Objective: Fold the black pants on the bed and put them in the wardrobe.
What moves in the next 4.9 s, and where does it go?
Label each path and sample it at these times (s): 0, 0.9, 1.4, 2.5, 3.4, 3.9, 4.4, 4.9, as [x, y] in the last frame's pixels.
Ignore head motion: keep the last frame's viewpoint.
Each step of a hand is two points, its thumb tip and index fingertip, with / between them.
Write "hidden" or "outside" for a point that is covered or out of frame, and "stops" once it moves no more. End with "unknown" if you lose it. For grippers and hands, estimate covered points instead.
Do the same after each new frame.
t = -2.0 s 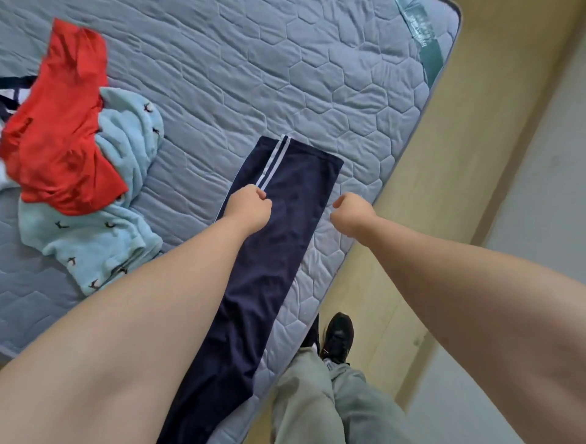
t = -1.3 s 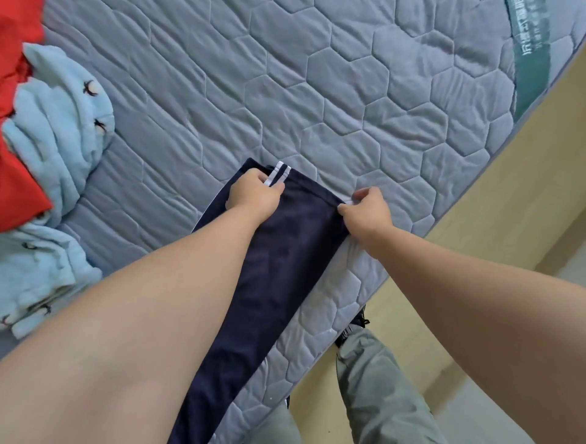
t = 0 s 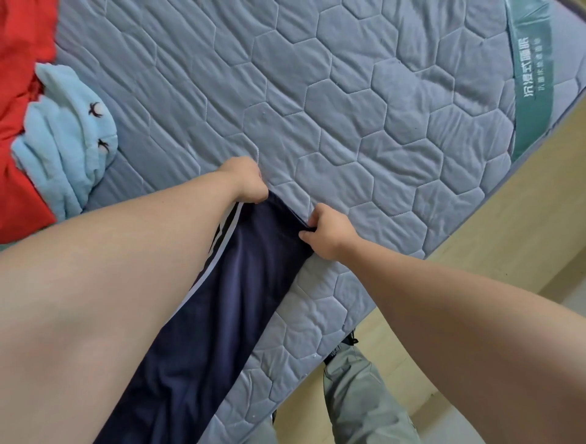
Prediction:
dark track pants with white stripes: [211, 330] [198, 373] [142, 419] outside outside outside outside outside
left hand: [253, 194]/[258, 195] [234, 208]/[241, 200] [48, 356]/[103, 339] outside outside outside outside outside
right hand: [301, 232]/[311, 225] [285, 269]/[308, 270] outside/[134, 427] outside outside/[95, 436] outside/[75, 426] outside outside

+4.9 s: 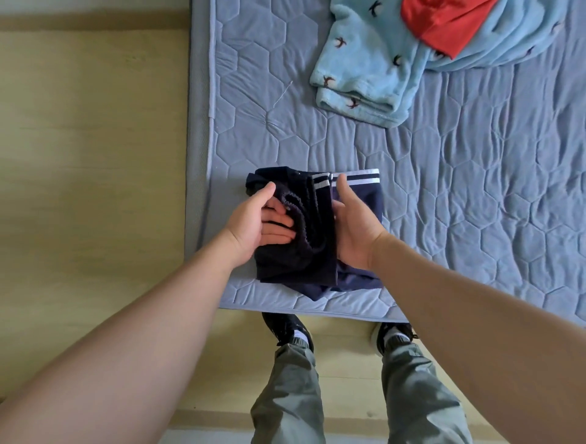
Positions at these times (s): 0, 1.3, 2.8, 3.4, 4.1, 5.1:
dark track pants with white stripes: [316, 231] [335, 234] hidden hidden hidden hidden
left hand: [278, 185]/[283, 213] [313, 241]/[289, 250] unknown
right hand: [336, 175]/[298, 200] [371, 231]/[371, 235] unknown

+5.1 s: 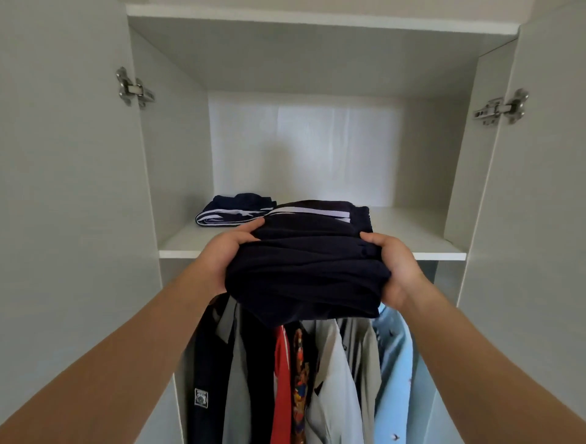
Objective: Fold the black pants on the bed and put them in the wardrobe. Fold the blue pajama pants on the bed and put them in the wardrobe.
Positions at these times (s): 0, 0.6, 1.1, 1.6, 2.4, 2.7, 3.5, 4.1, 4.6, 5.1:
dark track pants with white stripes: [307, 261] [300, 195] [310, 210] [306, 206] [307, 205] [304, 202] [299, 198] [310, 191] hidden hidden
folded navy garment with white stripes: [233, 211] [233, 211] [233, 211] [233, 211] [246, 205] [240, 201] [244, 192] [281, 187] hidden hidden
left hand: [259, 243]/[266, 219] [268, 186]/[271, 173] [290, 203]/[288, 197] [306, 218]/[297, 210] [265, 220]/[245, 209] [262, 213]/[245, 207] [280, 200]/[268, 205] [360, 214]/[365, 208] [568, 433]/outside unknown
right hand: [358, 237]/[347, 239] [331, 181]/[324, 184] [336, 199]/[344, 202] [312, 220]/[315, 209] [286, 216]/[292, 209] [285, 214]/[290, 207] [300, 192]/[305, 202] [371, 203]/[366, 210] outside unknown

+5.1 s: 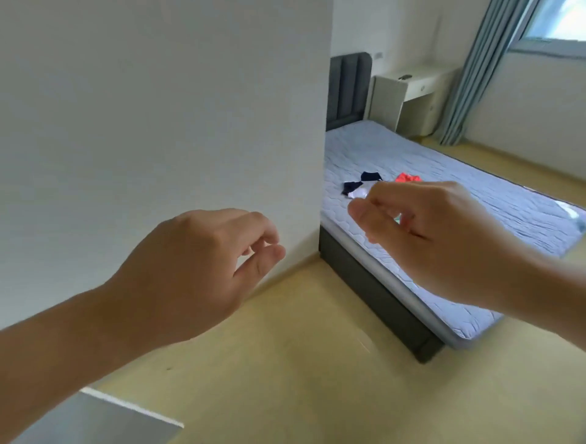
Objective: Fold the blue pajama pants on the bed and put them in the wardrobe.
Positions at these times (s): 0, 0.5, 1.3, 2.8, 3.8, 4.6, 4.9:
light blue patterned pajama pants: [398, 219] [398, 219] [398, 219] [398, 219] [398, 219] [416, 156] [429, 132]
left hand: [282, 246]/[274, 250] [411, 165]/[407, 176] [433, 155]/[430, 160] [388, 201]/[390, 202] [381, 210]/[383, 209] [403, 171]/[400, 169] [439, 133]/[436, 127]
right hand: [359, 199]/[379, 236] [447, 150]/[446, 175] [458, 150]/[457, 162] [417, 214]/[414, 215] [405, 221]/[406, 228] [427, 131]/[430, 130] [448, 85]/[453, 86]

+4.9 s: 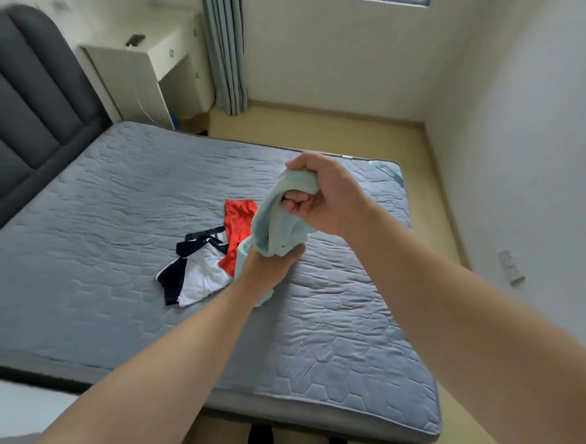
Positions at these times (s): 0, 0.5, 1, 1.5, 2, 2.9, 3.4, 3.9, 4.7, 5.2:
light blue patterned pajama pants: [272, 231] [297, 217] [326, 231] [336, 247] [348, 246] [332, 292] [333, 285] [352, 265] [414, 267] [402, 274]
left hand: [302, 246]/[288, 233] [326, 174]/[321, 187] [335, 89]/[338, 96] [363, 252]/[345, 236] [430, 191]/[423, 169] [426, 180]/[421, 156] [286, 165]/[322, 147] [246, 151]/[280, 144] [415, 212]/[408, 206] [316, 206]/[338, 208]
right hand: [285, 169]/[298, 172] [371, 130]/[360, 130] [364, 229]/[355, 234] [401, 124]/[384, 127] [397, 212]/[392, 207] [397, 221]/[384, 213] [433, 207]/[424, 199] [539, 173]/[514, 144] [585, 137]/[526, 130] outside/[555, 174]

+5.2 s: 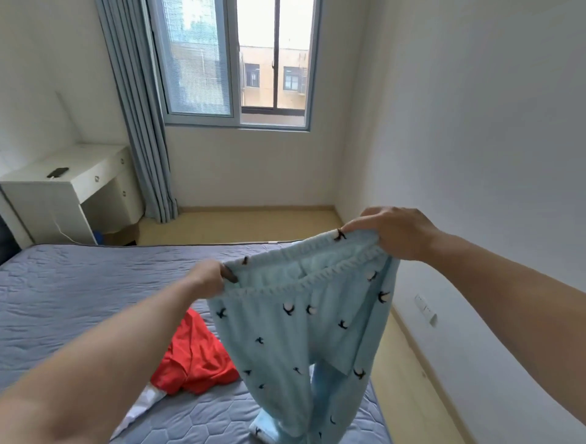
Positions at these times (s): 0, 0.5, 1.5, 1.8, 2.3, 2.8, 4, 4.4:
light blue patterned pajama pants: [307, 330] [285, 301] [284, 272] [281, 267] [285, 275] [296, 276] [305, 270] [298, 278]
left hand: [214, 284]/[235, 283] [200, 213]/[210, 201] [189, 150]/[188, 154] [165, 155]/[166, 155] [178, 165]/[195, 170] [217, 185]/[209, 167] [334, 177]/[310, 173] [301, 188]/[299, 174]
right hand: [384, 229]/[341, 230] [379, 221]/[348, 231] [365, 174]/[393, 150] [375, 172]/[360, 167] [375, 169]/[367, 175] [365, 202]/[361, 200] [344, 186]/[314, 179] [323, 187]/[306, 185]

